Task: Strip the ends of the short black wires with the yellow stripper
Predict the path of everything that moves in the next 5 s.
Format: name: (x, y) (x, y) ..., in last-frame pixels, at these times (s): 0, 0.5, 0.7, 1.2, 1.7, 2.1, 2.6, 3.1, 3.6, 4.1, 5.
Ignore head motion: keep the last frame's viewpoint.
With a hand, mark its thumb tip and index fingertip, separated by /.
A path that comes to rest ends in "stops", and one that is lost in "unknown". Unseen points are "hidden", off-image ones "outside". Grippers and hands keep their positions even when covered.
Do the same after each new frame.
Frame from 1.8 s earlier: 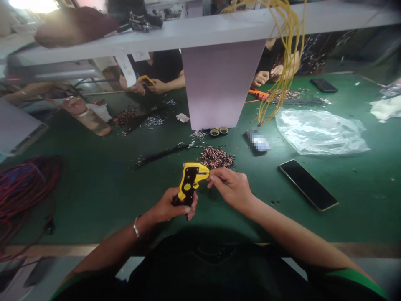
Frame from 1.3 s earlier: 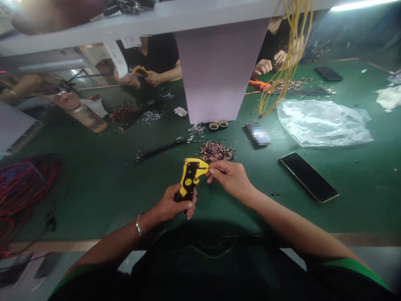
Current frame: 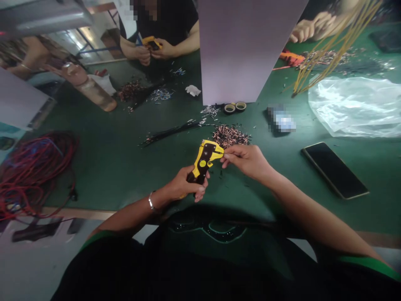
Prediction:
yellow and black wire stripper: (202, 164) (203, 162) (204, 163) (203, 165) (201, 166) (203, 163) (193, 148) (208, 148) (217, 147) (198, 140) (205, 147)
short black wire stub: (224, 155) (224, 155) (224, 154) (224, 156) (224, 156) (225, 154) (218, 164) (217, 168) (221, 166) (223, 157) (230, 151)
left hand: (206, 190)/(207, 177) (203, 177)/(209, 176) (204, 177)/(209, 178) (209, 189)/(206, 182) (209, 187)/(204, 183) (208, 187)/(207, 180) (207, 169)/(203, 158) (215, 170)/(213, 162) (213, 164)/(214, 160) (203, 161)/(205, 149) (206, 168)/(213, 157)
right hand: (225, 156)/(222, 161) (225, 155)/(223, 162) (225, 156)/(224, 162) (224, 158)/(223, 163) (225, 158)/(222, 163) (226, 155)/(222, 160) (223, 167)/(216, 170) (224, 173)/(216, 177) (225, 171)/(220, 176) (228, 160)/(225, 165) (234, 153)/(231, 154)

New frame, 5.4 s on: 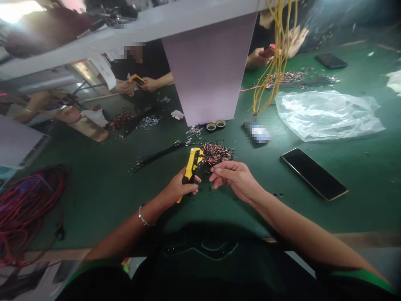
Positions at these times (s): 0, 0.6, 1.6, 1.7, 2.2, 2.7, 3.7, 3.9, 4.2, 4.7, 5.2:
yellow and black wire stripper: (191, 169) (201, 166) (202, 170) (203, 170) (211, 168) (223, 152) (216, 156) (216, 156) (217, 156) (213, 161) (213, 163)
short black wire stub: (211, 169) (205, 173) (209, 170) (209, 169) (211, 165) (191, 163) (194, 161) (196, 158) (198, 160) (199, 162) (199, 164)
left hand: (200, 186)/(198, 176) (209, 184)/(206, 162) (211, 169)/(215, 169) (211, 168)/(215, 168) (210, 166)/(215, 168) (189, 163)/(191, 166) (196, 162)/(193, 160) (199, 158)/(196, 158) (200, 162)/(199, 159) (201, 164)/(199, 163) (201, 167)/(200, 166)
right hand: (213, 170)/(213, 171) (209, 176)/(208, 173) (207, 175)/(206, 170) (208, 174)/(207, 169) (207, 184)/(207, 171) (219, 176)/(224, 151) (214, 180)/(214, 164) (213, 180)/(215, 163) (213, 181)/(214, 164) (212, 184)/(210, 165) (213, 185)/(209, 173)

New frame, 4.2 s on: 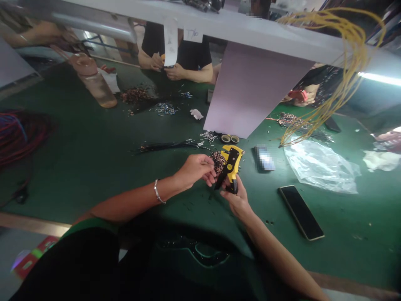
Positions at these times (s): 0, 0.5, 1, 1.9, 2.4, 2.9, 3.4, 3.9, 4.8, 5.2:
yellow and black wire stripper: (230, 167) (225, 171) (225, 174) (224, 176) (226, 174) (229, 171) (231, 168) (231, 168) (250, 172) (240, 173)
short black wire stub: (214, 166) (216, 168) (217, 170) (216, 172) (216, 172) (216, 172) (210, 157) (208, 129) hidden hidden
left hand: (216, 169)/(214, 165) (218, 171)/(215, 169) (218, 174)/(216, 173) (215, 176)/(216, 175) (216, 176)/(216, 176) (216, 176)/(216, 174) (210, 159)/(208, 156) (209, 133)/(210, 130) (185, 144)/(185, 146) (185, 146)/(187, 146)
right hand: (219, 190)/(223, 174) (217, 193)/(221, 174) (218, 194)/(219, 181) (217, 192)/(220, 187) unknown

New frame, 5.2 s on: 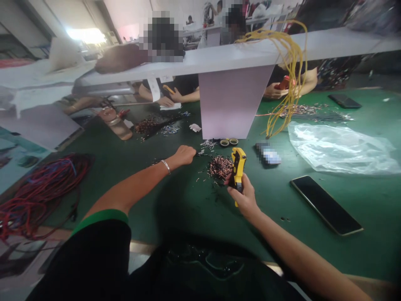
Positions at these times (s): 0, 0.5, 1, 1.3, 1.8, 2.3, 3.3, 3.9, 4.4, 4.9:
yellow and black wire stripper: (237, 171) (236, 171) (235, 170) (235, 171) (235, 170) (233, 174) (207, 173) (213, 167) (211, 176) (202, 183)
thin black wire with white tip: hidden hidden hidden (184, 154) (175, 143) (173, 153) (188, 165) hidden hidden hidden
left hand: (189, 157)/(192, 157) (185, 156)/(189, 155) (184, 154)/(186, 155) (183, 153)/(184, 153) (172, 139)/(172, 137) (167, 134)/(165, 133) (181, 158)/(177, 158) (203, 194)/(205, 181) (213, 211)/(213, 187) (202, 212)/(205, 194)
right hand: (228, 187)/(229, 179) (228, 187)/(229, 179) (227, 188)/(228, 179) (227, 188)/(228, 180) (228, 187)/(229, 181) (226, 191)/(226, 184) (201, 196)/(200, 179) (203, 178)/(205, 172) (203, 191)/(205, 184) (208, 206)/(204, 198)

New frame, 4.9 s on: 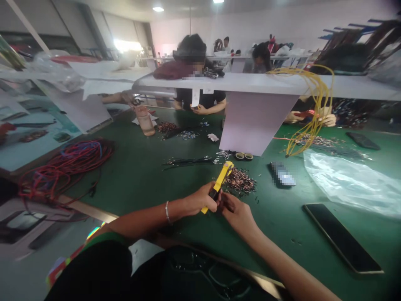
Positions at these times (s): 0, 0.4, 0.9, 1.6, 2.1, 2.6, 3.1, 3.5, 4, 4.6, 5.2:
yellow and black wire stripper: (219, 183) (220, 194) (218, 194) (217, 195) (213, 193) (215, 188) stops
thin black wire with white tip: hidden (253, 188) (252, 170) (249, 179) (252, 178) (275, 175) (293, 185) (301, 185) (301, 198) (295, 223) (303, 203)
left hand: (215, 210)/(219, 195) (215, 221)/(223, 203) (210, 221)/(222, 209) (205, 219)/(219, 214) (200, 214)/(215, 211) (199, 209)/(220, 207) (203, 209)/(221, 202) stops
right hand: (220, 207)/(217, 199) (233, 194)/(233, 196) (236, 190)/(238, 190) (230, 195)/(231, 197) (227, 194)/(228, 199) (250, 177)/(249, 181) (257, 179)/(256, 179) (257, 178)/(255, 180) (253, 183)/(250, 183) (246, 193)/(240, 190) (253, 183)/(250, 186)

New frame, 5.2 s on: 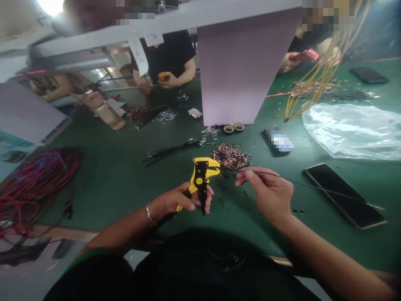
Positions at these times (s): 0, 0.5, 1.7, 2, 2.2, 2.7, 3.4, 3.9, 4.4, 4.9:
yellow and black wire stripper: (199, 181) (194, 178) (200, 185) (200, 185) (200, 186) (198, 184) (201, 183) (205, 181) (204, 179) (205, 174)
thin black wire with white tip: (307, 186) (306, 191) (281, 239) (281, 237) (282, 239) (270, 245) (275, 251) (278, 250) (293, 247) (305, 228)
left hand: (191, 212)/(211, 195) (190, 207)/(208, 192) (200, 213)/(207, 201) (200, 213)/(206, 202) (201, 213)/(206, 203) (201, 211)/(211, 196) (207, 210)/(215, 194) (212, 205)/(220, 192) (214, 197)/(213, 193) (214, 189)/(207, 188)
right hand: (243, 169)/(240, 172) (239, 177)/(235, 179) (221, 194)/(215, 195) (222, 194)/(215, 194) (221, 196)/(216, 197) (223, 202)/(217, 201) (229, 204)/(223, 201) (232, 202)/(224, 199) (233, 194)/(230, 196) (237, 180)/(232, 184)

